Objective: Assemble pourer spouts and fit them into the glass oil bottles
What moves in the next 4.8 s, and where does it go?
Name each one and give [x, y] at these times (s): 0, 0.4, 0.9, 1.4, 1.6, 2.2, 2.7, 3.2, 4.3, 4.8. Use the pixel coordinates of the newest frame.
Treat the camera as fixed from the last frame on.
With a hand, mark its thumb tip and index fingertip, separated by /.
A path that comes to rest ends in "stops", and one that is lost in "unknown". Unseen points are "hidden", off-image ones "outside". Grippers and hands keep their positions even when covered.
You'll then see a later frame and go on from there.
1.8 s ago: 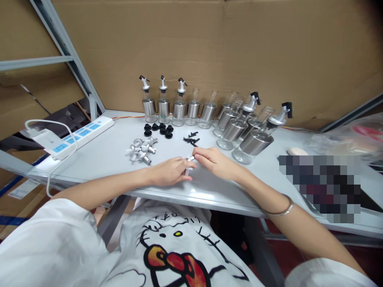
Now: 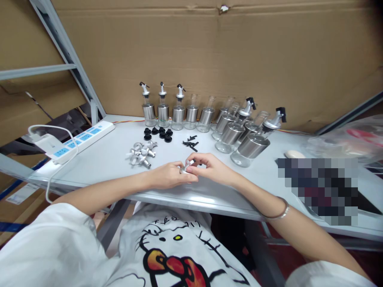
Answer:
silver pourer spout: [186, 168] [186, 172] [198, 146] [195, 152] [195, 152] [205, 146] [203, 156] [195, 159] [192, 158] [192, 155]
black rubber stopper: [162, 136] [162, 136] [163, 135] [163, 134] [164, 133] [190, 160] [186, 156] [187, 158] [184, 158] [185, 155]
small black nozzle tip: hidden hidden hidden hidden hidden hidden [215, 158] [207, 161] [202, 157] hidden
left hand: [188, 179]/[194, 183] [186, 181]/[195, 187] [173, 136]/[177, 133] [163, 132]/[163, 134] [163, 129]/[162, 130] [186, 158]/[179, 162] [180, 153]/[176, 158] [183, 155]/[177, 159] [181, 162]/[184, 157] [186, 157]/[187, 156]
right hand: [186, 169]/[186, 169] [184, 168]/[189, 172] [199, 146]/[199, 154] [196, 151]/[196, 158] [197, 150]/[196, 157] [207, 148]/[204, 153] [203, 154]/[204, 160] [197, 159]/[198, 164] [194, 159]/[194, 161] [196, 157]/[192, 155]

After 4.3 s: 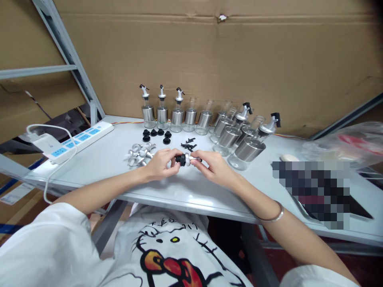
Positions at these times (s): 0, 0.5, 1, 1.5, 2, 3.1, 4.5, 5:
silver pourer spout: [189, 160] [189, 157] [188, 160] [187, 159] [187, 155] [188, 152] [186, 163] [186, 158]
black rubber stopper: [181, 160] [183, 157] [182, 160] [182, 159] [182, 157] [188, 156] [186, 167] [186, 163]
left hand: [179, 163]/[182, 159] [183, 159]/[184, 158] [183, 163]/[185, 160] [183, 162]/[183, 160] [183, 161]/[177, 158] [187, 161]/[184, 152] [182, 173]/[184, 160] [184, 168]/[182, 157]
right hand: [191, 160]/[191, 163] [193, 159]/[189, 157] [189, 160]/[189, 164] [189, 160]/[189, 164] [188, 161]/[184, 153] [190, 162]/[185, 154] [189, 173]/[187, 167] [190, 169]/[185, 161]

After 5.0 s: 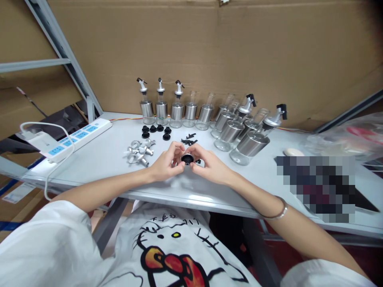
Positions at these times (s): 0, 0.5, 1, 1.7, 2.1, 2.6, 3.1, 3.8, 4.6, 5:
silver pourer spout: [187, 155] [187, 154] [189, 153] [187, 155] [186, 162] [185, 163] [187, 152] [187, 150] [188, 154] [187, 154]
black rubber stopper: [187, 159] [187, 158] [188, 158] [187, 161] [185, 167] [185, 168] [186, 156] stops
left hand: [185, 165]/[183, 153] [186, 167]/[185, 150] [187, 164]/[188, 153] [186, 168]/[187, 155] [181, 174]/[184, 161] [181, 175]/[185, 161] [189, 162]/[185, 150] [185, 159]/[191, 151] [185, 161]/[193, 155] [185, 161]/[194, 154]
right hand: [191, 166]/[186, 158] [189, 165]/[182, 155] [191, 163]/[185, 156] [188, 167]/[184, 158] [190, 173]/[187, 165] [184, 173]/[188, 166] [189, 156]/[188, 152] [197, 151]/[191, 149] [201, 150]/[201, 151] [205, 151]/[204, 154]

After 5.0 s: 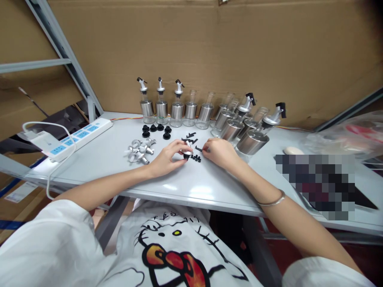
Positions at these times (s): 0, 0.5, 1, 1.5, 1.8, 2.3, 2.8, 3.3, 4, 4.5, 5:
black flip lever cap: [199, 149] [195, 140] [193, 142] [192, 142] [191, 142] [191, 142] [191, 142] [192, 144] [191, 142] [194, 143] [195, 143]
right hand: [205, 150]/[204, 153] [201, 141]/[201, 143] [198, 145]/[197, 149] [196, 146]/[193, 145] [194, 146]/[190, 142] [186, 158]/[191, 146] [188, 156]/[193, 154] [188, 155]/[197, 157] [190, 153]/[196, 157] [198, 142]/[199, 157] [196, 145]/[200, 160]

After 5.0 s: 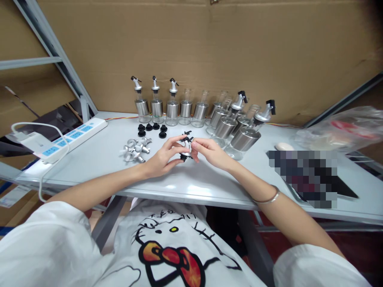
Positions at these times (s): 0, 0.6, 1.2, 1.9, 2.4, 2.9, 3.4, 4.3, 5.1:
silver pourer spout: [187, 148] [186, 149] [184, 149] [184, 149] [184, 149] [183, 148] [185, 149] [185, 157] [192, 146]
black flip lever cap: [189, 140] [187, 142] [187, 144] [186, 143] [187, 143] [186, 143] [188, 145] [194, 157] [196, 144]
left hand: [182, 160]/[191, 152] [184, 163]/[189, 153] [183, 161]/[187, 150] [183, 161]/[188, 152] [182, 161]/[188, 151] [183, 160]/[186, 149] [184, 161]/[184, 149] [182, 159]/[189, 156] [174, 124]/[173, 117]
right hand: [190, 143]/[195, 157] [184, 159]/[193, 156] [184, 154]/[189, 158] [183, 155]/[190, 157] [183, 156]/[189, 153] [184, 153]/[189, 157] [181, 164]/[188, 157] [181, 163]/[185, 159] [189, 151]/[190, 146]

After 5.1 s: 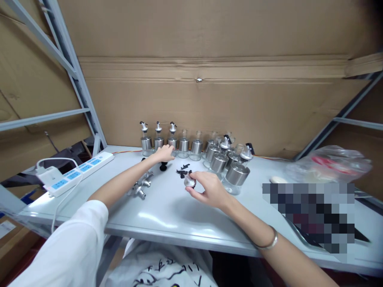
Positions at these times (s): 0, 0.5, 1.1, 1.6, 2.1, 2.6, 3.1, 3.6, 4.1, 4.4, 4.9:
silver pourer spout: [189, 182] [189, 183] [190, 183] [217, 174] [197, 173] [184, 169] [185, 173] [183, 182] [184, 180] [184, 184] [184, 179]
black rubber stopper: hidden hidden hidden hidden [193, 178] [182, 177] [182, 181] [181, 189] [182, 188] [182, 192] [183, 187]
black flip lever cap: [193, 180] [192, 182] [193, 180] [227, 176] [208, 166] [188, 157] [192, 161] [193, 173] [189, 167] [189, 174] [188, 170]
glass oil bottle with steel sleeve: [184, 145] [183, 146] [183, 148] [188, 161] [179, 201] [175, 201] [179, 203] [184, 207] stops
left hand: [174, 158]/[173, 151] [185, 139]/[187, 129] [186, 141]/[188, 134] [194, 158]/[190, 144] [187, 200]/[185, 176] [175, 221]/[176, 172] [180, 236]/[171, 180] [181, 236]/[187, 214] [183, 236]/[190, 213] [182, 236]/[191, 213] [181, 244]/[196, 208]
right hand: [187, 187]/[187, 181] [187, 188]/[187, 182] [188, 188]/[188, 182] [212, 183]/[216, 165] [199, 182]/[187, 163] [188, 173]/[172, 170] [190, 181]/[175, 172] [187, 190]/[173, 179] [189, 185]/[173, 178] [187, 191]/[174, 183] [186, 186]/[180, 176]

